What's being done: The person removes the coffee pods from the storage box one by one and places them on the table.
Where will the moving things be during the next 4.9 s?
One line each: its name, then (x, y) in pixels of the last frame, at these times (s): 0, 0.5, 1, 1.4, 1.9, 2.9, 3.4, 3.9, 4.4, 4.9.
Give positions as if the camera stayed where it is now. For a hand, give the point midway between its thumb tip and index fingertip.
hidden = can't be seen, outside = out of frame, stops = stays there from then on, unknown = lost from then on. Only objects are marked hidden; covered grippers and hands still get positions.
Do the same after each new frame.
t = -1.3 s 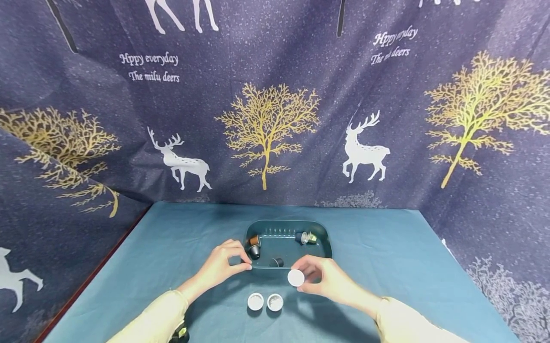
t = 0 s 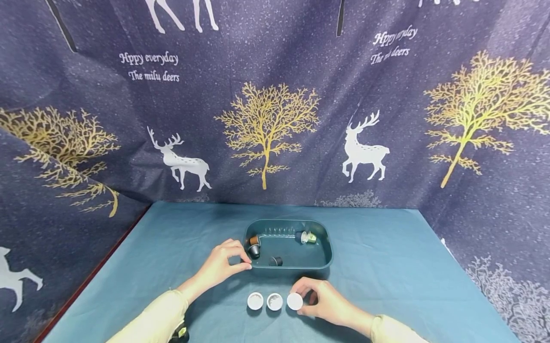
right hand: (293, 306) (293, 306) (293, 304) (297, 305) (300, 292) (294, 256) (286, 251) (275, 254) (273, 263) (271, 264)

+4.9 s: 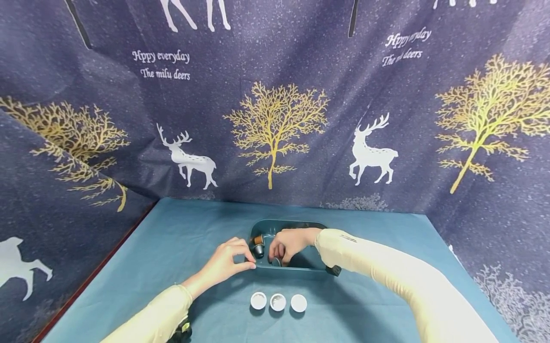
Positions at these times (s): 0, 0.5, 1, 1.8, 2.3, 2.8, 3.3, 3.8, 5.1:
dark coffee pod with foil lid: (278, 262) (276, 255) (277, 248) (287, 245) (292, 249) (296, 256) (307, 266) (314, 280) (320, 302)
right hand: (276, 265) (275, 257) (276, 251) (285, 248) (290, 252) (295, 259) (306, 268) (311, 281) (318, 308)

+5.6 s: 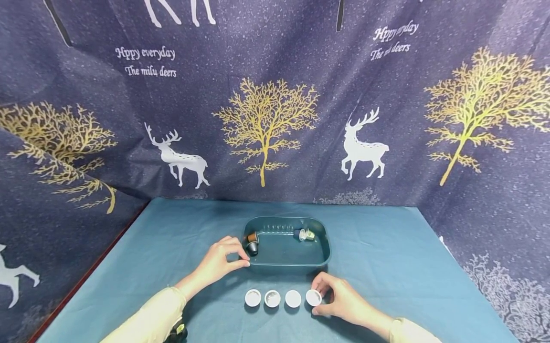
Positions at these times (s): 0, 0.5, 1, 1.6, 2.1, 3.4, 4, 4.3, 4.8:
green coffee pod with foil lid: (307, 234) (307, 234) (307, 234) (307, 234) (307, 234) (307, 234) (303, 236) (299, 238) (295, 240)
right hand: (313, 304) (311, 304) (309, 301) (311, 287) (311, 260) (305, 229) (300, 238) stops

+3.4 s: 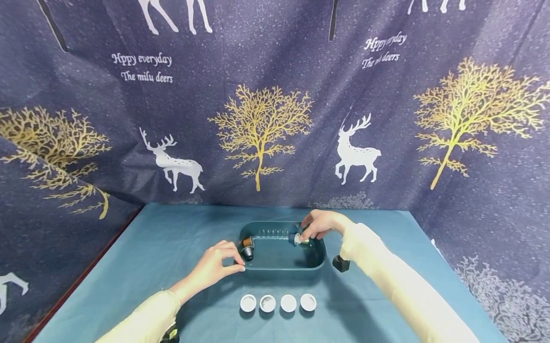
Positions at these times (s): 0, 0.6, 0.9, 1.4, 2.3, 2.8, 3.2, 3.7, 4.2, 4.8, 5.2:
green coffee pod with foil lid: (301, 239) (298, 240) (295, 242) (291, 243) (289, 239) (284, 228) (280, 231) (272, 247) (263, 265) (253, 295) (249, 310)
right hand: (300, 233) (295, 242) (294, 244) (294, 246) (291, 237) (285, 231) (281, 235) (271, 251) (260, 268) (250, 300) (247, 314)

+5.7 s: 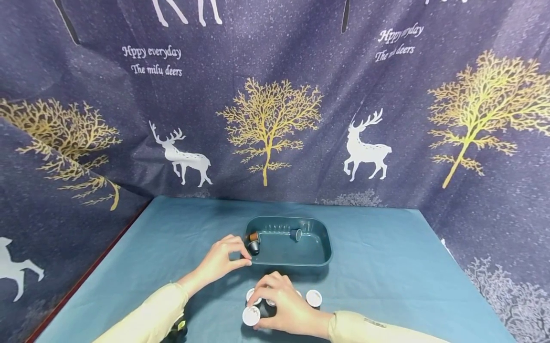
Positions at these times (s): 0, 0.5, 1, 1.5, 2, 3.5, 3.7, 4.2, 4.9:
green coffee pod with foil lid: (251, 315) (249, 318) (251, 321) (250, 326) stops
right hand: (248, 320) (248, 322) (249, 325) (248, 329) (248, 329) (246, 329) (247, 326) (246, 313) (253, 281)

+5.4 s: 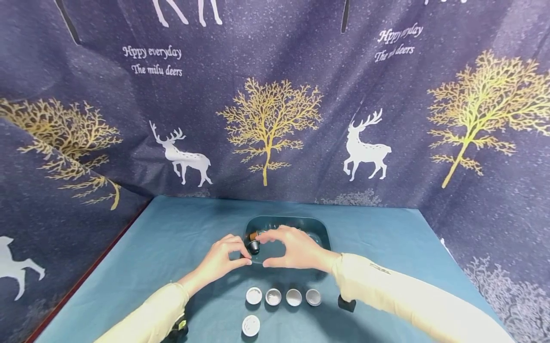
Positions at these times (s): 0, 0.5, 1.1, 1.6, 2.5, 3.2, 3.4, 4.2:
copper coffee pod with foil lid: (253, 236) (253, 236) (253, 236) (253, 236) (256, 236) (258, 234) (259, 236) (268, 260)
right hand: (258, 253) (267, 239) (260, 233) (255, 238) (254, 239) (255, 239) (256, 240) (265, 266)

